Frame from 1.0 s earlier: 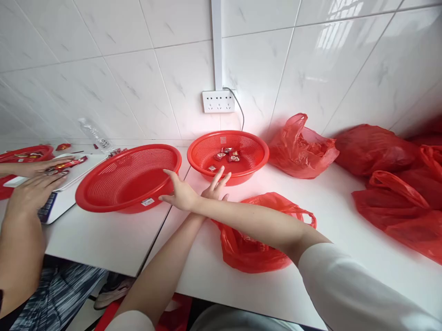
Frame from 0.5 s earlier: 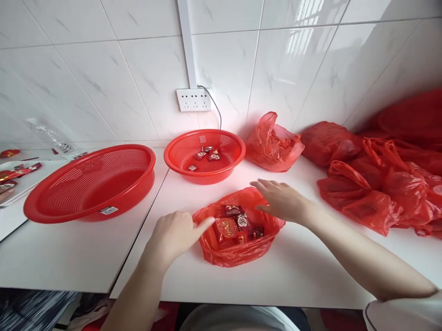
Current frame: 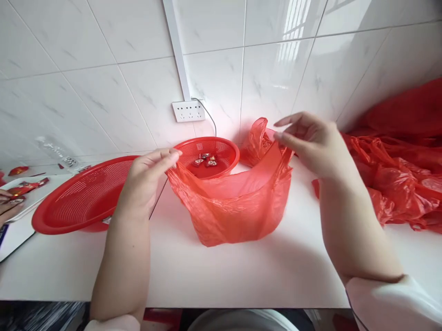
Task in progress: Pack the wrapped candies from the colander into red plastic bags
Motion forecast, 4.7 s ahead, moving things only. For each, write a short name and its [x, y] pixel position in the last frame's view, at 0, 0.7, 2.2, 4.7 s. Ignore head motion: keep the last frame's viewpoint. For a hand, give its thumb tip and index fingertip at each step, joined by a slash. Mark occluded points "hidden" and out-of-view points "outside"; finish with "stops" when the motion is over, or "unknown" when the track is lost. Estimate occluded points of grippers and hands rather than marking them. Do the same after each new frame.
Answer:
red plastic bag: [233, 204] [210, 190] [228, 198] [400, 188]
left hand: [176, 153]/[176, 162] [220, 153]/[219, 164] [216, 168]/[225, 168] [192, 166]/[188, 168]
right hand: [277, 136]/[276, 128] [219, 157]/[202, 151] [230, 157]/[223, 154] [392, 152]/[406, 159]

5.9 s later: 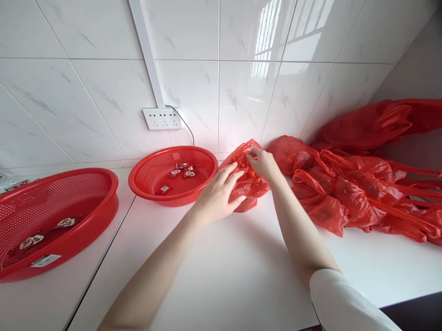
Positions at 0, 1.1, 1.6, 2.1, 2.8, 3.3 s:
red plastic bag: hidden hidden [283, 147] [218, 226] [193, 232] [203, 235]
red bag stuffed with plastic bags: [245, 175] [240, 172] [234, 158] [235, 165] stops
left hand: [244, 197]/[245, 174] [242, 195]/[242, 174] [247, 175]/[245, 161] [226, 221]/[236, 202] [191, 218]/[187, 224] [191, 216]/[196, 215]
right hand: [247, 158]/[247, 159] [248, 177]/[250, 178] [305, 130]/[292, 135] [243, 176]/[238, 163] [238, 238]/[230, 244] [217, 243]/[210, 238]

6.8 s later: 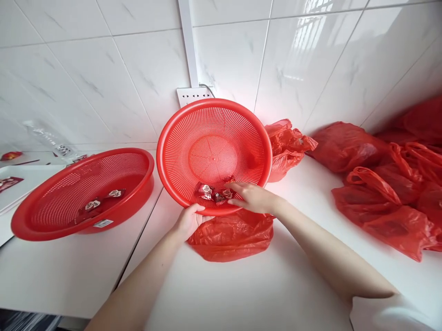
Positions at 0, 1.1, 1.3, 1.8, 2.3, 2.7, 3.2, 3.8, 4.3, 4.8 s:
small red colander: [214, 156] [215, 157] [215, 156] [219, 156] [217, 155] [216, 156] [218, 156] [218, 156] [225, 156] [223, 156]
dark wrapped candy: [220, 196] [229, 233] stops
red and white wrapped candy: hidden hidden [228, 192] [226, 196] [233, 185] [234, 184] [232, 184] [222, 212] [216, 241] [216, 241]
red and white wrapped candy: hidden hidden hidden hidden hidden hidden hidden hidden [219, 200] [229, 189]
right hand: [231, 203]/[225, 187] [228, 205]/[222, 207] [228, 194]/[224, 198] [229, 205]/[223, 201] [234, 185]/[230, 184] [235, 184]/[231, 183] [234, 181]/[231, 180] [226, 205]/[220, 205] [223, 217]/[213, 196] [231, 186]/[226, 182]

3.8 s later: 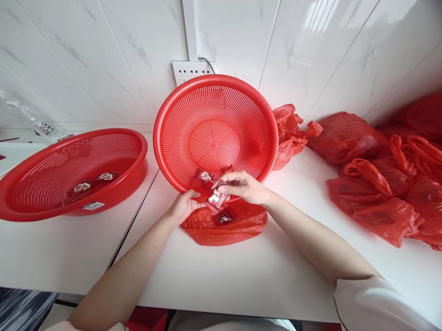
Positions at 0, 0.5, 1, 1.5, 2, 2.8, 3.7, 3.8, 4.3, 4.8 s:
red and white wrapped candy: [216, 199] [210, 227] stops
red and white wrapped candy: hidden [213, 187] [225, 175] [225, 174] [225, 173] [230, 197] [240, 215] stops
red and gold wrapped candy: [229, 172] [229, 172] [229, 172] [229, 172] [229, 172] [229, 172] [224, 187] [224, 189] [223, 191] [215, 192]
right hand: [221, 190]/[215, 191] [218, 204]/[207, 182] [228, 172]/[223, 168] [226, 178]/[221, 164] [228, 170]/[229, 167] [227, 197]/[227, 192] [228, 199]/[221, 184] [232, 203]/[219, 190] [229, 188]/[215, 182] [236, 197]/[221, 203]

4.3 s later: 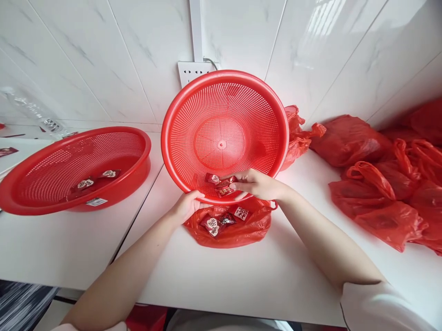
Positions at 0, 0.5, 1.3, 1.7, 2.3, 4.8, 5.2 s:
large red colander: [78, 170] [78, 170] [78, 170] [78, 170] [78, 170] [56, 187] [53, 176]
small red colander: [224, 138] [222, 138] [226, 141] [226, 141] [217, 146] [191, 141] [191, 141]
red and gold wrapped candy: [225, 189] [218, 190] [230, 214] stops
red and white wrapped candy: [214, 179] [214, 179] [214, 185] [219, 176] [212, 203] hidden hidden
left hand: [205, 195]/[216, 189] [205, 195]/[216, 190] [206, 196]/[217, 189] [205, 195]/[216, 189] [199, 184]/[211, 187] unknown
right hand: [231, 187]/[217, 181] [239, 195]/[223, 200] [222, 189]/[216, 186] [227, 176]/[227, 180] [223, 199]/[215, 202] [117, 193]/[109, 194] [192, 218]/[173, 210]

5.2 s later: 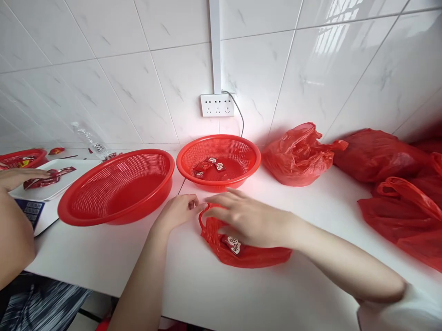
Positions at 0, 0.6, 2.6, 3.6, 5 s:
red plastic bag: [245, 246] [252, 232] [316, 201] [270, 214] [273, 210]
left hand: [202, 202]/[197, 208] [207, 203]/[203, 209] [265, 149]/[269, 169] [251, 149]/[264, 192] [261, 157]/[271, 151]
right hand: [222, 228]/[204, 219] [307, 237]/[291, 224] unknown

